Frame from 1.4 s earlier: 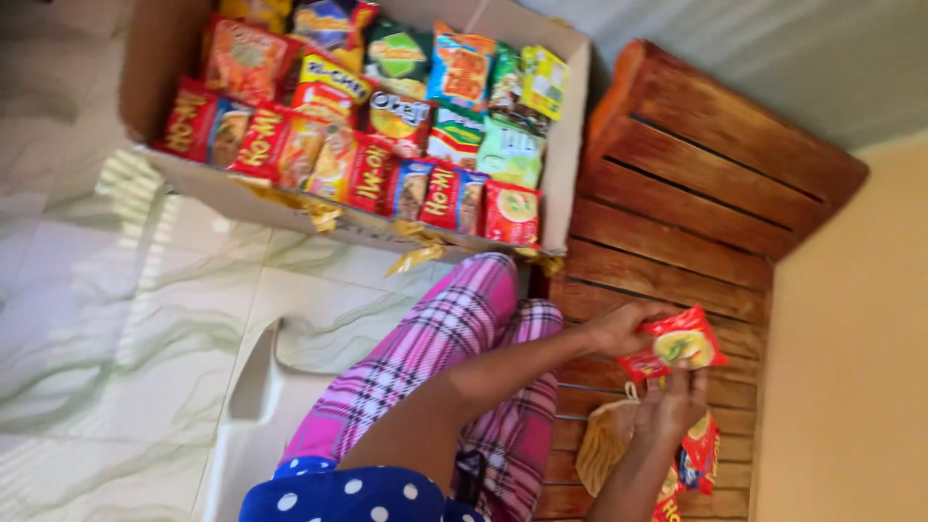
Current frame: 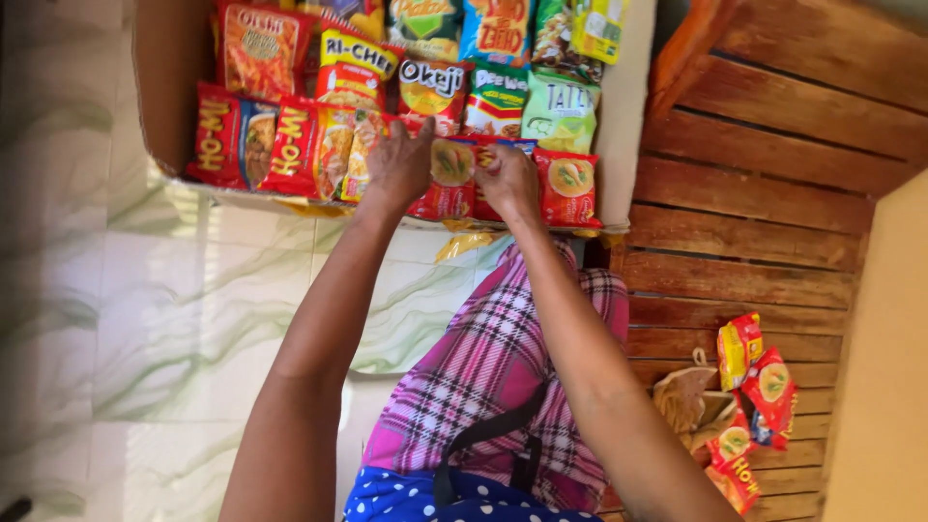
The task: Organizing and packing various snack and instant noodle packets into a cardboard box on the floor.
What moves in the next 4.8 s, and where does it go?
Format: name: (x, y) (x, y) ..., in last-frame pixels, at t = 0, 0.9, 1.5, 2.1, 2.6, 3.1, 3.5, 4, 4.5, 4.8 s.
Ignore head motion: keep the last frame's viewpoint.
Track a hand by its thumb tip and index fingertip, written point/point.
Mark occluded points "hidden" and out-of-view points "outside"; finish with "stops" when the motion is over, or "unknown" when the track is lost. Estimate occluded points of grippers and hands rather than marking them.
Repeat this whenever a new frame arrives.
tan cleaning cloth: (690, 406) (690, 406) (690, 406) (671, 454) (743, 488) (691, 417) (690, 423) (699, 429) (700, 407) (675, 385)
red noodle packet with soup bowl picture: (447, 177) (601, 386) stops
red and yellow Ho-Mi noodle packet: (735, 483) (735, 483) (709, 512) (621, 373) (620, 387) (601, 381) (641, 407) (622, 378) (610, 367) (652, 380)
left hand: (418, 166)/(430, 116) (802, 424)/(907, 410) (660, 480)/(704, 476) (639, 405)/(643, 392) (620, 396)/(623, 378) (611, 393)/(614, 388) (623, 390)/(625, 382) (618, 377)/(620, 377) (627, 381)/(624, 378) (673, 392)/(676, 387)
right hand: (472, 171)/(491, 146) (817, 439)/(862, 452) outside (694, 449)/(692, 446) (710, 485)/(757, 494) (683, 428)/(699, 421) (672, 432)/(691, 425) (700, 431)/(722, 428) (695, 415)/(708, 404) (679, 394)/(688, 390)

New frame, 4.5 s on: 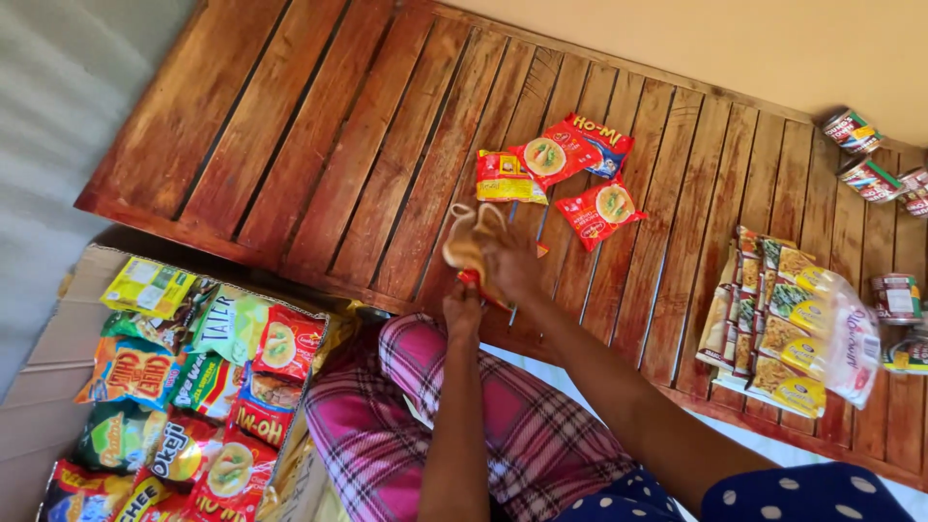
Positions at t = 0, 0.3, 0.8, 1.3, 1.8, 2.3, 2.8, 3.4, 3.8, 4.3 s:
tan cleaning cloth: (473, 244) (488, 232) (509, 266) (509, 233) (486, 233) (461, 254) (518, 233) (483, 237) (560, 226) (482, 232)
red and yellow Ho-Mi noodle packet: (473, 280) (466, 263) (490, 271) (476, 267) (470, 273) (512, 246) (482, 270) (466, 281) (470, 224) hidden
left hand: (471, 280)/(474, 277) (450, 268)/(457, 256) (486, 281)/(481, 273) (463, 279)/(457, 281) (468, 290)/(467, 289) (471, 278)/(468, 276) (469, 288)/(470, 286) (466, 290)/(465, 284) (477, 272)/(480, 254) (501, 292)/(494, 280)
right hand: (481, 249)/(474, 234) (500, 229)/(500, 218) (508, 265)/(502, 251) (508, 251)/(514, 199) (505, 250)/(504, 235) (474, 280)/(463, 260) (521, 234)/(524, 223) (488, 245)/(489, 230) (572, 213)/(577, 194) (484, 257)/(473, 237)

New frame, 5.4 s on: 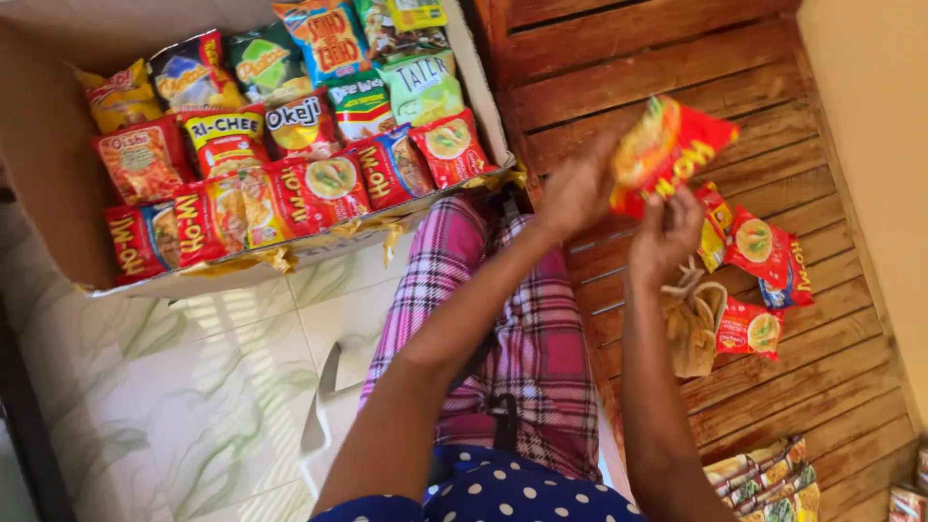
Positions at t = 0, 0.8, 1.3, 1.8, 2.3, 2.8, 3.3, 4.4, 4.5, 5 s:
tan cleaning cloth: (693, 325) (693, 325) (693, 325) (693, 325) (693, 325) (693, 325) (693, 325) (649, 249) (639, 250) (683, 266)
red and yellow Ho-Mi noodle packet: (666, 154) (390, 141) (405, 166) (393, 167) (382, 167) stops
red noodle packet with soup bowl picture: (751, 329) (751, 329) (751, 329) (751, 329) (751, 329) (751, 329) (722, 315) hidden hidden (606, 272)
left hand: (609, 169)/(628, 117) (360, 164)/(333, 127) (377, 181)/(362, 154) (375, 190)/(355, 168) (600, 145)/(623, 75) (732, 311)/(784, 284) (702, 319)/(725, 303) (611, 268)/(613, 261) (599, 272)/(605, 263) (603, 271)/(606, 254)
right hand: (657, 197)/(679, 188) (417, 155)/(421, 141) (429, 178)/(433, 162) (411, 160)/(418, 146) (672, 165)/(705, 147) (758, 328)/(815, 344) (729, 320)/(777, 318) (632, 257)/(649, 237) (631, 257)/(640, 243) (691, 264)/(691, 253)

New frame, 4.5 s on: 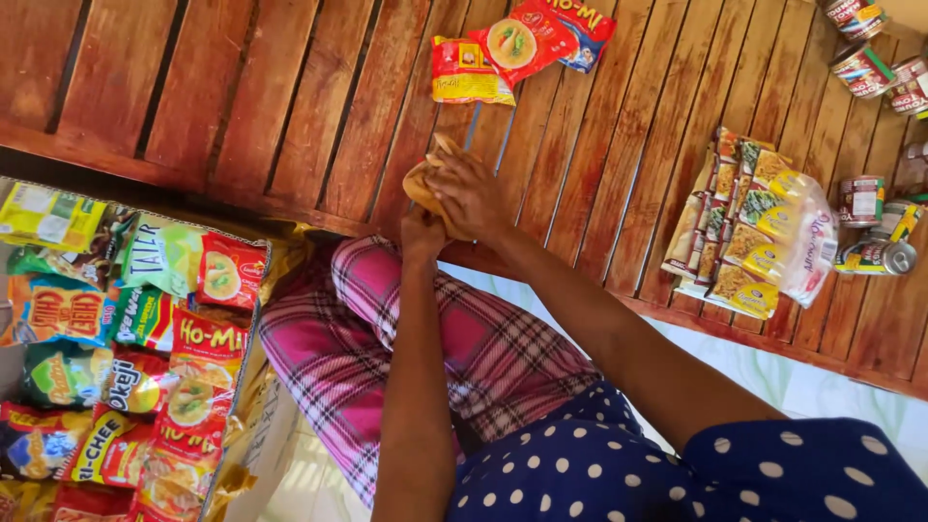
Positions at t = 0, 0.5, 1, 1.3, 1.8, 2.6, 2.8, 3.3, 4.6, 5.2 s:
tan cleaning cloth: (434, 180) (479, 148) (483, 146) (435, 177) (485, 160) (461, 149) (515, 131) (467, 138) (539, 173) (539, 173)
red noodle packet with soup bowl picture: hidden (450, 196) (451, 194) (457, 194) (467, 193) (447, 203) (459, 188) (447, 199) (508, 191) (260, 124)
left hand: (442, 210)/(439, 197) (441, 208)/(431, 190) (442, 208)/(433, 189) (404, 198)/(422, 194) (430, 183)/(434, 177) (429, 202)/(432, 199) (427, 198)/(433, 199) (427, 201)/(428, 201) (461, 209)/(463, 191) (236, 201)/(192, 180)
right hand: (433, 193)/(425, 177) (479, 143)/(471, 134) (489, 152)/(477, 138) (423, 226)/(423, 173) (482, 176)/(480, 154) (469, 170)/(461, 142) (528, 151)/(514, 115) (470, 163)/(464, 152) (515, 188)/(505, 186) (279, 164)/(261, 127)

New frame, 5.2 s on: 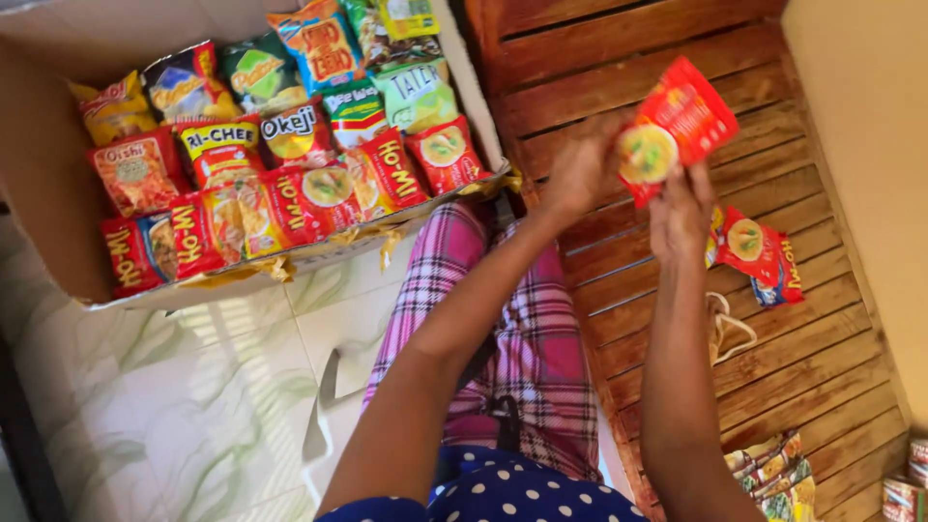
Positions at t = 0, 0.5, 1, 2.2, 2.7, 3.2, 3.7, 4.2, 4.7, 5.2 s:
tan cleaning cloth: (722, 328) (722, 328) (722, 328) (722, 328) (744, 360) (725, 322) (667, 269) (675, 295) (646, 268) (669, 272)
red noodle packet with soup bowl picture: (671, 130) (455, 124) (449, 147) hidden (452, 140) stops
red noodle packet with soup bowl picture: (753, 245) (753, 245) (753, 245) (652, 248) (597, 258) (568, 296) (605, 303) (586, 272) (552, 284) (572, 290)
red and blue Ho-Mi noodle packet: (780, 274) (780, 274) (780, 274) (780, 274) (708, 288) (769, 283) stops
left hand: (625, 149)/(630, 114) (439, 140)/(427, 109) (438, 176)/(429, 164) (656, 295)/(699, 264) (624, 266)/(615, 257) (588, 276)/(591, 265) (590, 273)/(597, 265) (608, 253)/(607, 255) (607, 263)/(609, 262) (618, 270)/(616, 271)
right hand: (673, 162)/(683, 135) (477, 125)/(472, 107) (469, 151)/(474, 133) (696, 275)/(730, 266) (682, 306)/(731, 308) (714, 329)/(745, 317) (629, 282)/(651, 266) (661, 298)/(684, 286) (632, 273)/(645, 259) (650, 268)/(665, 263)

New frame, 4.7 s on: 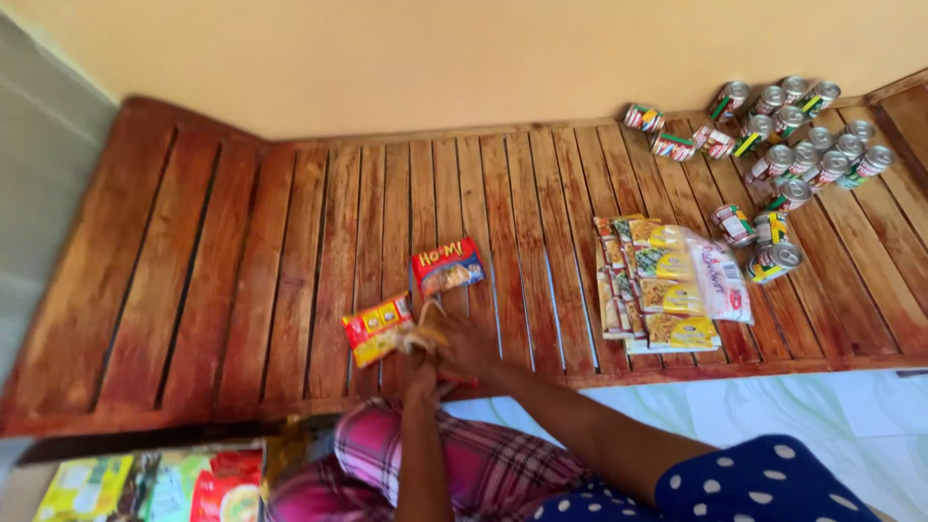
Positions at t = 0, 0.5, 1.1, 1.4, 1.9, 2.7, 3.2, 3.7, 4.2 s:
tan cleaning cloth: (428, 334) (440, 311) (467, 304) (507, 291) (434, 320) (441, 314) (438, 325) (475, 306) (481, 309)
red noodle packet with soup bowl picture: (452, 368) (460, 351) (439, 322) (450, 315) (478, 316) (469, 368) (451, 350) (433, 331) (458, 339)
left hand: (430, 339)/(433, 331) (437, 336)/(441, 331) (439, 341)/(429, 322) (469, 332)/(472, 310) (455, 345)/(445, 337) (455, 343)/(445, 329) (448, 354)/(443, 342) (438, 338)/(423, 332) (449, 343)/(437, 325)
right hand: (433, 339)/(426, 320) (433, 322)/(438, 299) (465, 314)/(464, 293) (510, 275)/(505, 278) (442, 346)/(441, 321) (451, 338)/(443, 313) (449, 349)/(445, 323) (469, 302)/(472, 293) (470, 318)/(473, 307)

